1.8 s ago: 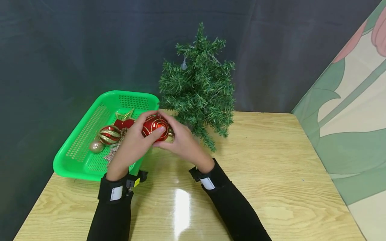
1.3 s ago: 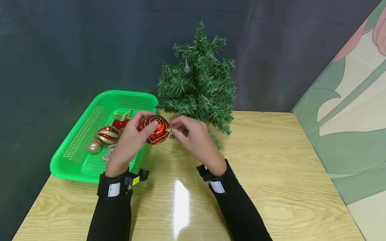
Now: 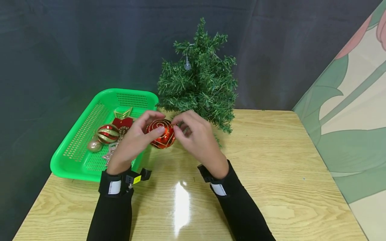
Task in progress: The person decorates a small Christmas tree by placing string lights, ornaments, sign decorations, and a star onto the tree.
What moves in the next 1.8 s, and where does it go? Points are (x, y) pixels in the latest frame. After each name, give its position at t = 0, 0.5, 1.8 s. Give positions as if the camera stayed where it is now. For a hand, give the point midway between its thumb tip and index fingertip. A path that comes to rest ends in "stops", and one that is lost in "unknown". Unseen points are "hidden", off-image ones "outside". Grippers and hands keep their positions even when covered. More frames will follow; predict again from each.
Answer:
red ball ornament with gold swirls: (161, 134) (169, 140) hidden
left hand: (169, 121) (177, 130) unknown

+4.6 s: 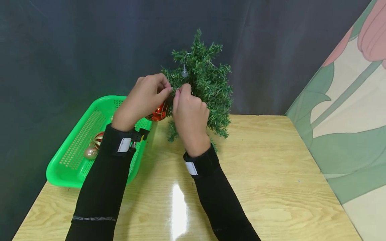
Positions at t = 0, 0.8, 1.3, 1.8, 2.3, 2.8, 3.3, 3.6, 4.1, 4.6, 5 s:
red ball ornament with gold swirls: (157, 110) (165, 114) (161, 113) stops
red and gold striped ball ornament: (100, 141) (100, 141) (100, 141) (100, 141) (100, 141) (104, 143) (123, 145) (141, 153) (162, 153) (175, 170) (187, 161)
left hand: (174, 90) (178, 96) (164, 107) (116, 145) (104, 138) (114, 142) (135, 144) (154, 149) (173, 149) (184, 163) (200, 150)
right hand: (184, 93) (185, 96) (179, 114) (161, 158) (133, 150) (136, 148) (146, 146) (166, 148) (185, 148) (197, 156) (199, 145)

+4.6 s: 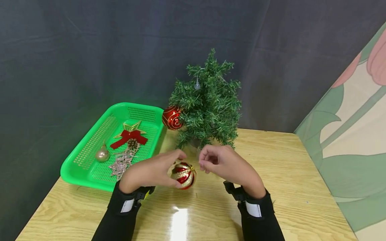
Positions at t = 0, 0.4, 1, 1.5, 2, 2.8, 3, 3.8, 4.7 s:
red and gold striped ball ornament: (183, 175) (195, 168) (197, 153) (198, 153) (200, 155) (198, 152) stops
pine cone ornament: (133, 143) (133, 143) (133, 143) (133, 143) (133, 143) (133, 143) (133, 143) hidden (172, 154)
left hand: (191, 170) (208, 158) (204, 137) (204, 135) (203, 142) (210, 167) (173, 160) unknown
right hand: (204, 164) (206, 154) (213, 135) (214, 132) (213, 136) (225, 139) (223, 143) (174, 166) (184, 152)

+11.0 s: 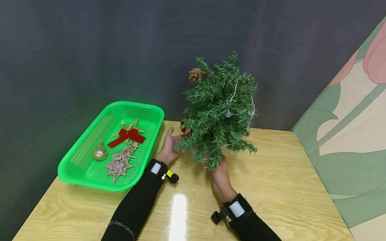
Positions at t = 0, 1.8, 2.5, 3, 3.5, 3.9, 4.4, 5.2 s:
gold teardrop ornament: (100, 153) hidden (127, 151) (140, 157) (156, 158) (160, 164) (177, 154) (187, 147)
left hand: (185, 132) (116, 151) (134, 141) (151, 157) (170, 157) (180, 150) (187, 141) (197, 133)
right hand: (217, 152) (141, 144) (138, 147) (155, 150) (174, 146) (181, 143) (190, 141) (207, 135)

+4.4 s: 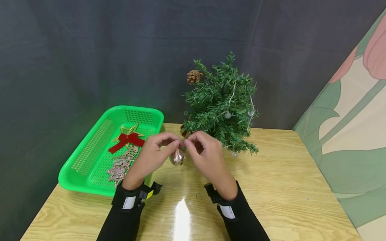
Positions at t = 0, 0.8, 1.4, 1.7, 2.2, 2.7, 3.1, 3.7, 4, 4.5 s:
gold teardrop ornament: (177, 157) (187, 150) (196, 151) (197, 148) (198, 153) (193, 154) stops
left hand: (186, 144) (196, 135) (198, 134) (199, 131) (200, 133) (200, 134) (201, 136) (196, 150) (150, 147) (135, 156)
right hand: (190, 143) (207, 136) (210, 134) (212, 132) (210, 135) (215, 138) (226, 136) (220, 141) (229, 141) (207, 151)

